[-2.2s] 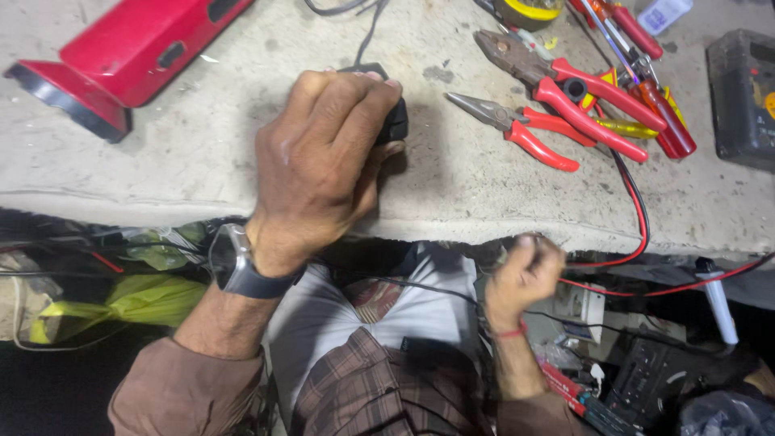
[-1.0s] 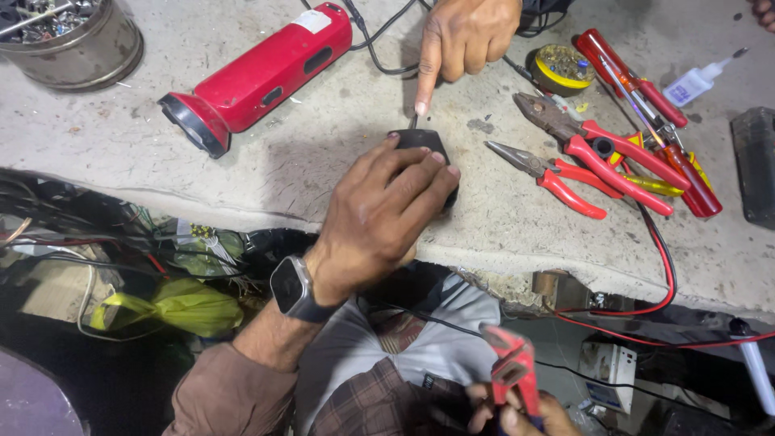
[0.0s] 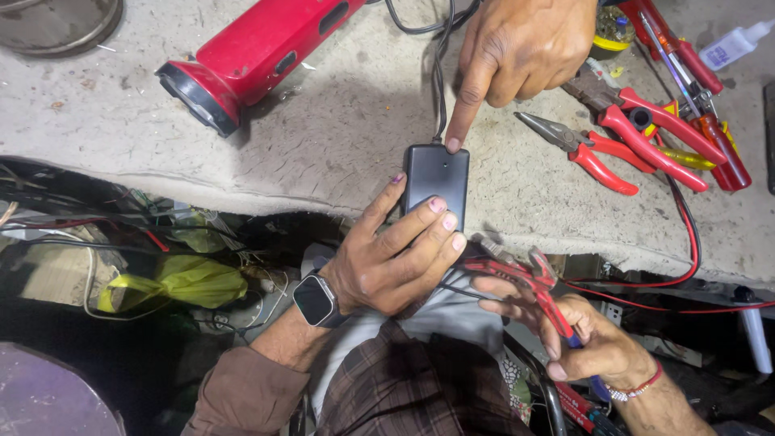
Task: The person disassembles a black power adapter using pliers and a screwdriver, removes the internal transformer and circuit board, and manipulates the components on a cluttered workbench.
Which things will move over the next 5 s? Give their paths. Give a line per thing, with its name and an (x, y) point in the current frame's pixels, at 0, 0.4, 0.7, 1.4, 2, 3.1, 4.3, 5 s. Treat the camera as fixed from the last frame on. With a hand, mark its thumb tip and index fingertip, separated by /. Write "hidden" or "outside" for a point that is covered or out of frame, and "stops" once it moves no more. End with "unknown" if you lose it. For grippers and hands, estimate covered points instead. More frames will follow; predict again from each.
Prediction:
black power adapter: (436, 191) (443, 197) (477, 197) (474, 199) (472, 197) (412, 82) (504, 143) (484, 128)
red and blue groove-joint pliers: (542, 303) (574, 274) (610, 276) (591, 273) (614, 274) (619, 66) (647, 58) (647, 58)
left hand: (446, 255)/(457, 243) (451, 260)/(463, 250) (473, 259)/(488, 254) (471, 255)/(485, 251) (471, 253)/(485, 247) (364, 58)/(384, 52) (460, 199)/(490, 176) (472, 178)/(460, 146)
right hand: (562, 376)/(567, 362) (591, 365)/(587, 351) (614, 373)/(610, 355) (602, 359)/(595, 346) (617, 364)/(608, 348) (603, 109)/(614, 66) (505, 196)/(481, 103) (489, 168)/(509, 89)

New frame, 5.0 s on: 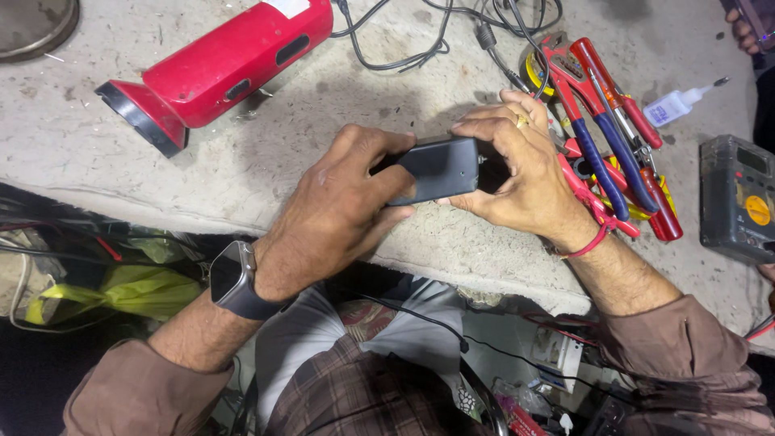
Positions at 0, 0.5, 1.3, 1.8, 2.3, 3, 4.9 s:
black power adapter: (430, 171) (430, 172) (421, 180) (391, 165) (396, 161) (405, 160) (382, 166)
red and blue groove-joint pliers: (587, 115) (587, 115) (587, 115) (587, 115) (587, 112) (612, 53) (615, 81)
orange-red handled screwdriver: (595, 70) (595, 70) (595, 70) (595, 70) (595, 70) (590, 61) (594, 87)
left hand: (413, 219)/(402, 188) (414, 220)/(421, 137) (414, 169)/(404, 136) (393, 166)/(367, 115) (400, 202)/(390, 137) (424, 175)/(422, 86) (437, 89)/(433, 94)
right hand: (438, 207)/(458, 135) (441, 211)/(463, 140) (499, 119)/(471, 138) (746, 59)/(729, 71) (564, 186)/(624, 140) (592, 82)/(625, 79) (693, 208)/(699, 204)

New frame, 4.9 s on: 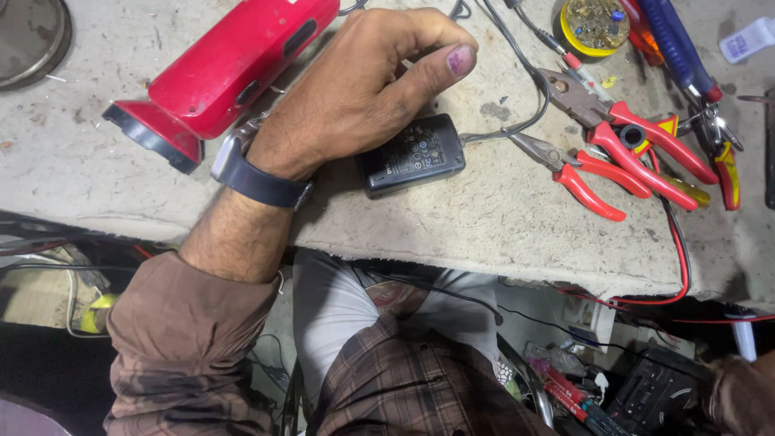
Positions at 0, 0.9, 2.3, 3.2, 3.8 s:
black power adapter: (409, 155) (413, 168) (416, 148) (431, 157) (413, 157)
large red-handled screwdriver: hidden (645, 57) hidden (549, 57) (598, 11)
left hand: (466, 64)/(459, 68) (483, 153)/(483, 137) (525, 140)/(537, 127) (488, 147)/(470, 123) (441, 81)/(445, 77)
right hand: (754, 158)/(760, 152) (705, 10)/outside unknown

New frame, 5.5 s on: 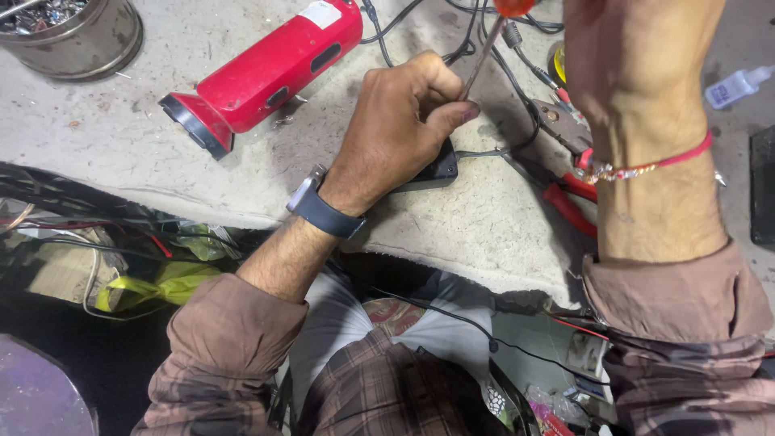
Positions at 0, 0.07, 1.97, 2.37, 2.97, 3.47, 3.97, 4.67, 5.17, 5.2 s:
black power adapter: (424, 166) (425, 165) (402, 158) (420, 145) (426, 85) (432, 109) (423, 107) (414, 118) (409, 122) (409, 122)
left hand: (471, 102)/(454, 101) (474, 103)/(448, 101) (407, 213)/(396, 127) (421, 182)/(412, 94) (455, 150)/(431, 45) (450, 171)/(439, 105) (449, 165)/(439, 93) (430, 159)/(420, 87) (414, 168)/(419, 78) (415, 168)/(418, 77)

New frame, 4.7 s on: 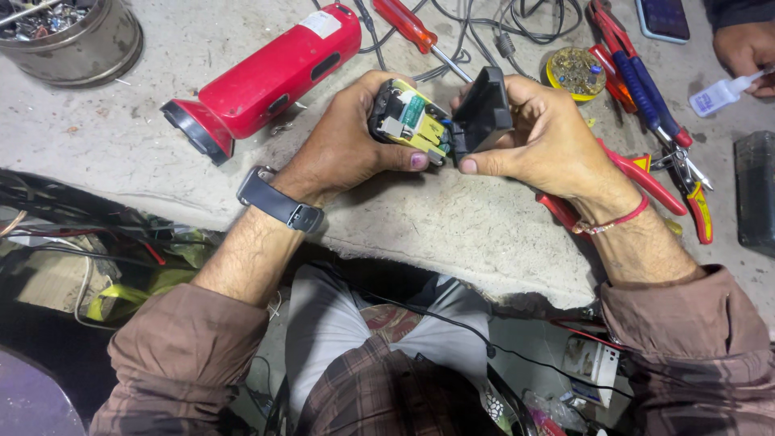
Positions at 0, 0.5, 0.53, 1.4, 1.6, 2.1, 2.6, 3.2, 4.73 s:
black power adapter: (412, 124) (407, 127) (407, 127) (413, 166) (416, 166) (417, 170) (417, 170) (393, 168) (398, 171)
black adapter cover: (482, 113) (484, 122) (483, 122) (511, 98) (515, 90) (517, 89) (514, 92) (531, 76) (465, 83)
left hand: (427, 163)/(417, 93) (412, 173)/(416, 84) (413, 173)/(416, 84) (428, 201)/(388, 152) (427, 205)/(388, 156) (427, 208)/(391, 154) (423, 208)/(391, 154) (395, 204)/(385, 132) (397, 203)/(385, 132)
right hand: (464, 167)/(460, 107) (468, 173)/(465, 110) (468, 173)/(464, 110) (502, 137)/(500, 109) (523, 115)/(522, 109) (547, 90)/(498, 74) (534, 107)/(499, 93) (541, 100)/(522, 78) (486, 134)/(472, 146)

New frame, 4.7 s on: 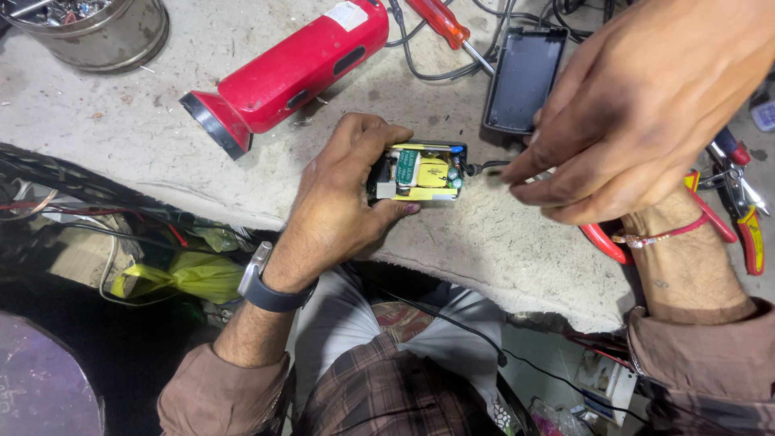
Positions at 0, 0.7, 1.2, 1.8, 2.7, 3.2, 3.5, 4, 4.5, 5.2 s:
black adapter cover: (524, 80) (524, 80) (524, 80) (524, 80) (524, 80) (524, 80) (524, 80) (524, 80) (496, 89) (531, 52)
left hand: (414, 207)/(407, 131) (420, 211)/(394, 107) (421, 210)/(389, 107) (424, 206)/(386, 103) (428, 207)/(381, 95) (423, 206)/(386, 100) (413, 202)/(389, 98) stops
right hand: (516, 141)/(500, 153) (492, 136)/(475, 171) (475, 139)/(472, 174) (462, 143)/(498, 206) (499, 119)/(520, 105) (532, 109)/(541, 79) (534, 114)/(543, 84) (522, 133)/(525, 99) (517, 112)/(530, 116) (555, 78)/(558, 62)

